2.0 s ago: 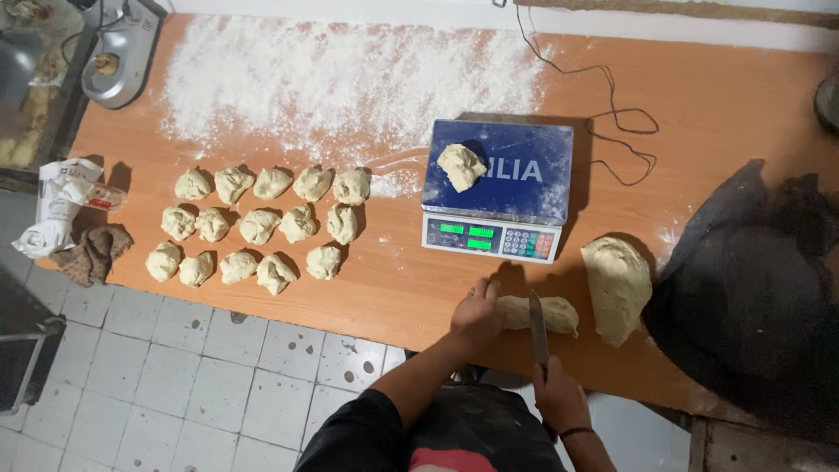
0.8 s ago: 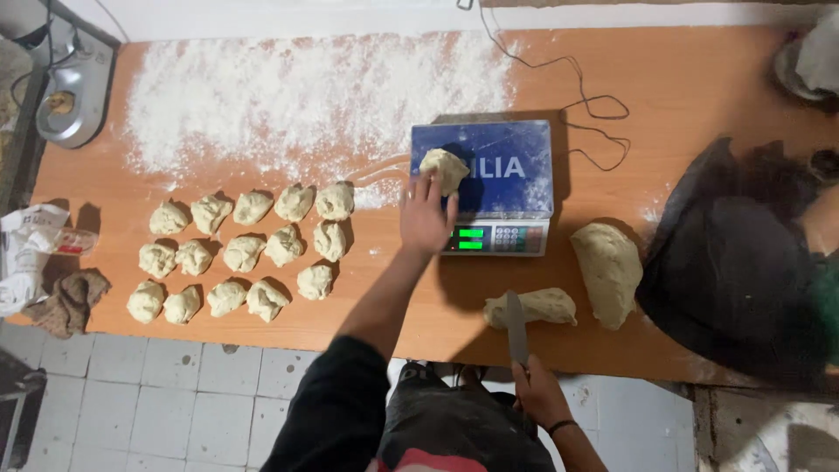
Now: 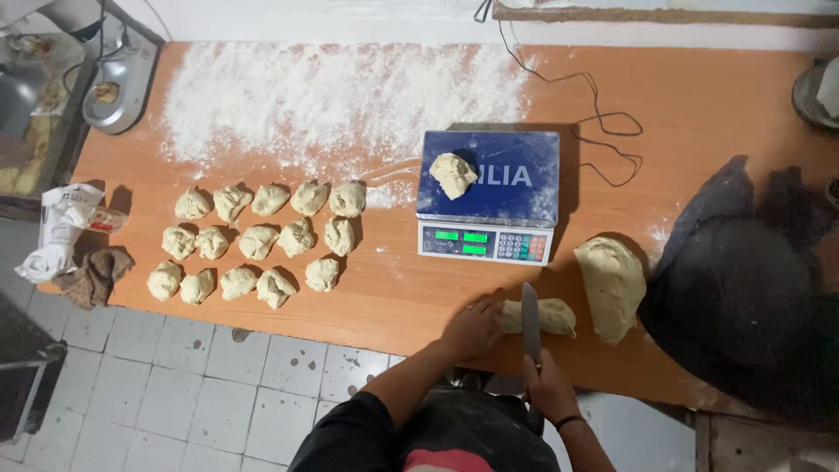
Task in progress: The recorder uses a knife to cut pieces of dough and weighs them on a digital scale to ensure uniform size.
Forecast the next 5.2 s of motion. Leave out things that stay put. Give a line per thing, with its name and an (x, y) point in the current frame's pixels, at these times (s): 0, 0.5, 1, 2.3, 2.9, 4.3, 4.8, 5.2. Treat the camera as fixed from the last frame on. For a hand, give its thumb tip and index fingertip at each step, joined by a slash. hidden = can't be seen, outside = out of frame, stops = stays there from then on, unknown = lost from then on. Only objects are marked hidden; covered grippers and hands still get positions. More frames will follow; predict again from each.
kitchen knife: (531, 330) (525, 319) (453, 223) (534, 317) (523, 318) (572, 370) (538, 354) (502, 329)
dough portion: (452, 174) (452, 174) (428, 168) (397, 207) stops
short dough log: (535, 316) (531, 325) (531, 325) (531, 325) (541, 319) (534, 340) (518, 340) (520, 342)
left hand: (498, 327)/(501, 303) (488, 314)/(485, 284) (420, 174)/(413, 167) (487, 318)/(492, 300) (509, 334)/(512, 308) (531, 332)/(528, 311) (501, 329)/(505, 320) (488, 336)/(488, 327)
right hand: (526, 360)/(527, 367) (524, 348)/(526, 351) (440, 235)/(448, 245) (537, 348)/(547, 358) (537, 353)/(540, 353) (564, 406)/(570, 406) (537, 390)/(548, 388) (494, 364)/(509, 353)

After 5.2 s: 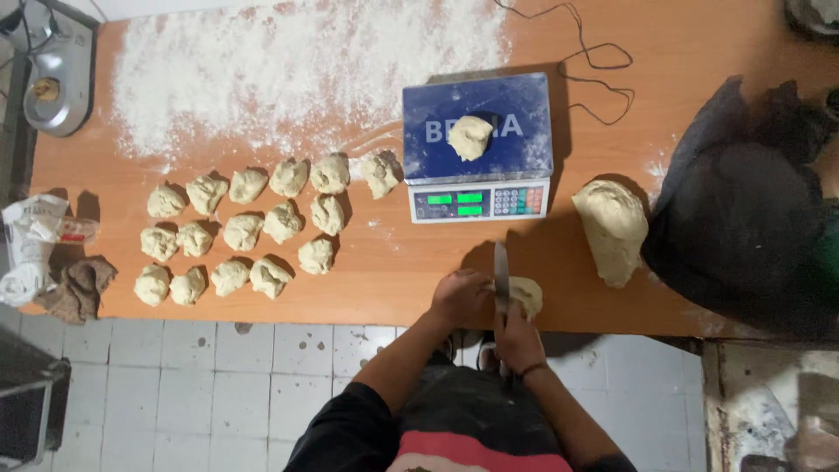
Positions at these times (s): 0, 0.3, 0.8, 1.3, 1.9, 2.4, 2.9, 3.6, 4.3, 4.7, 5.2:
kitchen knife: (502, 286) (477, 305) (514, 312) (565, 322) (560, 290) (468, 182) (513, 298) (543, 294) (572, 301) (578, 281) (541, 224)
short dough log: (522, 296) (513, 292) (513, 292) (528, 301) (520, 268) (485, 267) (485, 267) (527, 266) (482, 141) (469, 144) (469, 144)
dough portion: (469, 136) (469, 136) (475, 133) (468, 138) (468, 138) (449, 141) (381, 220) (365, 219) stops
left hand: (489, 295)/(488, 285) (480, 278)/(481, 268) (480, 160)/(478, 131) (515, 306)/(520, 285) (507, 275)/(494, 250) (419, 141)/(420, 141) (395, 243)/(364, 209) (516, 278)/(520, 253) (490, 151)/(477, 122) (404, 162)/(368, 139) (378, 179)/(359, 159)
right hand: (498, 321)/(511, 308) (475, 322)/(484, 318) (506, 346)/(511, 344) (553, 352)/(558, 364) (557, 322)/(555, 310) (466, 208)/(473, 217) (515, 328)/(522, 335) (548, 336)/(561, 340) (570, 336)/(580, 337) (576, 318)/(583, 318) (543, 255)/(556, 268)

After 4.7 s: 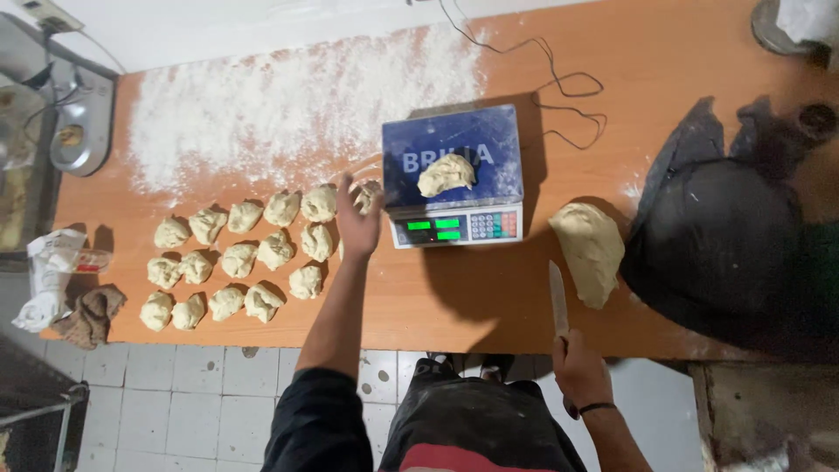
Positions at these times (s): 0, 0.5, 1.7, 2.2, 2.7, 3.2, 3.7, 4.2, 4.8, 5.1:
kitchen knife: (558, 308) (517, 252) (448, 182) (530, 327) (551, 332) (473, 230) (448, 210) (496, 277) (524, 304) (516, 265)
small dough scrap: hidden hidden (398, 241) (446, 264) (490, 285) (480, 284) stops
left hand: (380, 197)/(347, 177) (357, 213)/(340, 196) (377, 226)/(393, 217) (482, 293)/(490, 274) (486, 302)/(476, 276) (442, 207)/(426, 196) (415, 196)/(412, 191) (445, 282)/(446, 269) (444, 313)/(442, 310) (429, 267)/(429, 261)
right hand: (558, 345)/(565, 345) (519, 282)/(534, 295) (446, 226)/(445, 217) (531, 356)/(540, 363) (555, 367)/(564, 368) (482, 263)/(500, 269) (470, 233)/(472, 227) (497, 313)/(509, 316) (527, 338)/(535, 335) (514, 294)/(519, 296)

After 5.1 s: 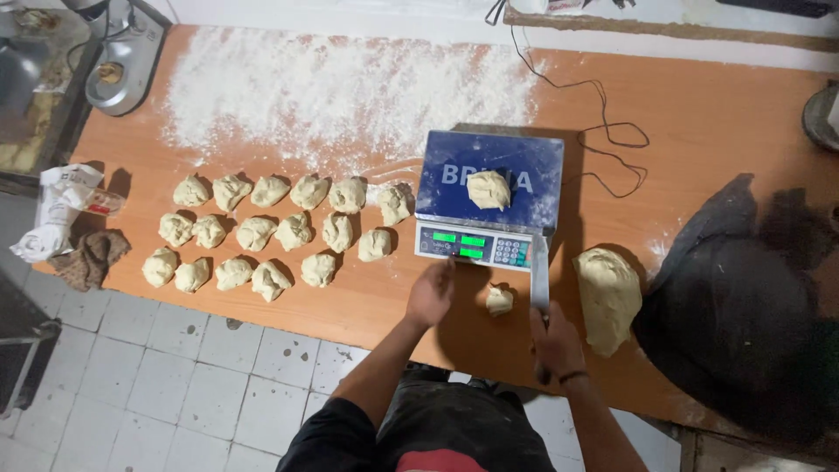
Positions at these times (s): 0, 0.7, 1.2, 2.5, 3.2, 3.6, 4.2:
kitchen knife: (540, 286) (512, 270) (502, 281) (614, 282) (654, 314) (616, 278) (660, 356)
short dough log: (489, 190) (380, 244) (348, 288) (369, 279) stops
large dough slab: (608, 296) (608, 296) (608, 296) (591, 292) (601, 295) (596, 287) (583, 291)
left hand: (453, 274)/(452, 268) (354, 234)/(361, 224) (359, 299)/(341, 274) (582, 260)/(586, 238) (606, 307)/(606, 262) (606, 308)/(600, 263) (593, 267)/(572, 259)
right hand: (535, 315)/(538, 317) (505, 298)/(510, 303) (498, 309)/(504, 305) (632, 286)/(619, 319) (661, 353)/(672, 354) (625, 306)/(630, 309) (667, 395)/(671, 399)

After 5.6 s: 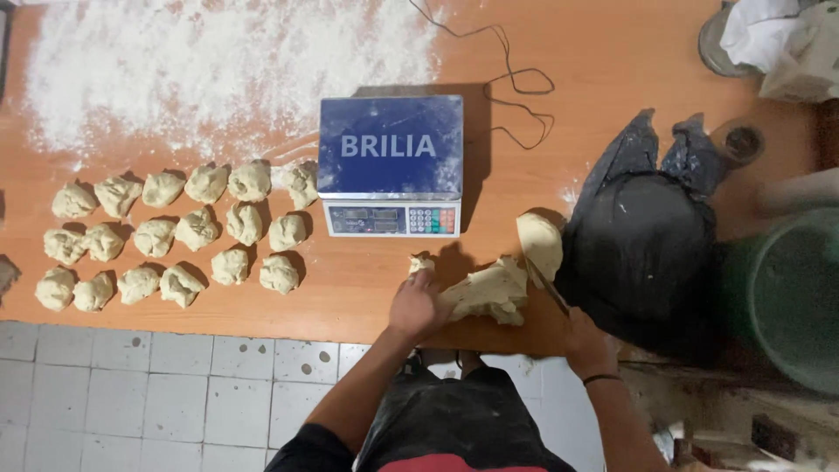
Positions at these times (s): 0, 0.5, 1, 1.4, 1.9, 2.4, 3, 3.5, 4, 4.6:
kitchen knife: (551, 291) (519, 289) (473, 300) (436, 335) (438, 341) (494, 332) (475, 303) (436, 318) (421, 296) (487, 333)
small dough scrap: (421, 265) (402, 259) hidden hidden hidden hidden hidden hidden hidden hidden
dough portion: hidden hidden hidden hidden (373, 276) (394, 160) (396, 158) (396, 158) (396, 158) (400, 147)
left hand: (440, 306)/(441, 288) (401, 274)/(395, 245) (432, 325)/(427, 298) (416, 338)/(414, 310) (355, 274)/(357, 253) (409, 183)/(389, 146) (433, 307)/(432, 298) (418, 320)/(421, 300) (412, 317)/(405, 298) (408, 147)/(372, 113)
right hand: (571, 325)/(570, 309) (550, 305)/(559, 303) (475, 327)/(490, 339) (458, 373)/(460, 371) (447, 378)/(461, 382) (498, 369)/(509, 373) (480, 338)/(490, 332) (444, 357)/(450, 359) (436, 340)/(441, 325) (494, 373)/(503, 375)

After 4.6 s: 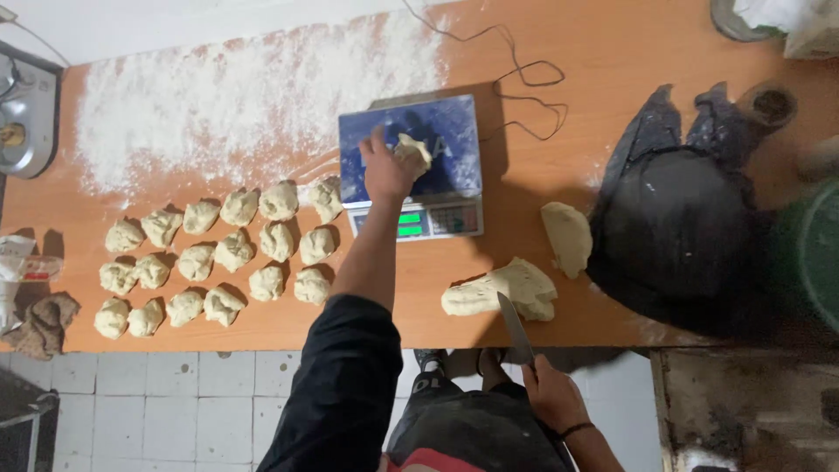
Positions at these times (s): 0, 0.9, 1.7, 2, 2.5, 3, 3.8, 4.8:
kitchen knife: (516, 333) (506, 313) (486, 319) (490, 309) (487, 277) (453, 279) (493, 305) (506, 335)
dough portion: (412, 157) (412, 160) (412, 160) (416, 157) (406, 185) (341, 267) (252, 319) (252, 319)
left hand: (418, 156)/(381, 128) (457, 310)/(454, 295) (421, 223)/(414, 194) (426, 163)/(427, 148) (414, 194)/(413, 170) (333, 260)/(336, 251) (419, 332)/(417, 302) (433, 243)/(409, 221)
right hand: (526, 373)/(537, 375) (521, 348)/(530, 345) (487, 356)/(498, 360) (490, 344)/(498, 346) (492, 304)/(497, 299) (456, 313)/(460, 313) (489, 341)/(502, 347) (519, 371)/(530, 374)

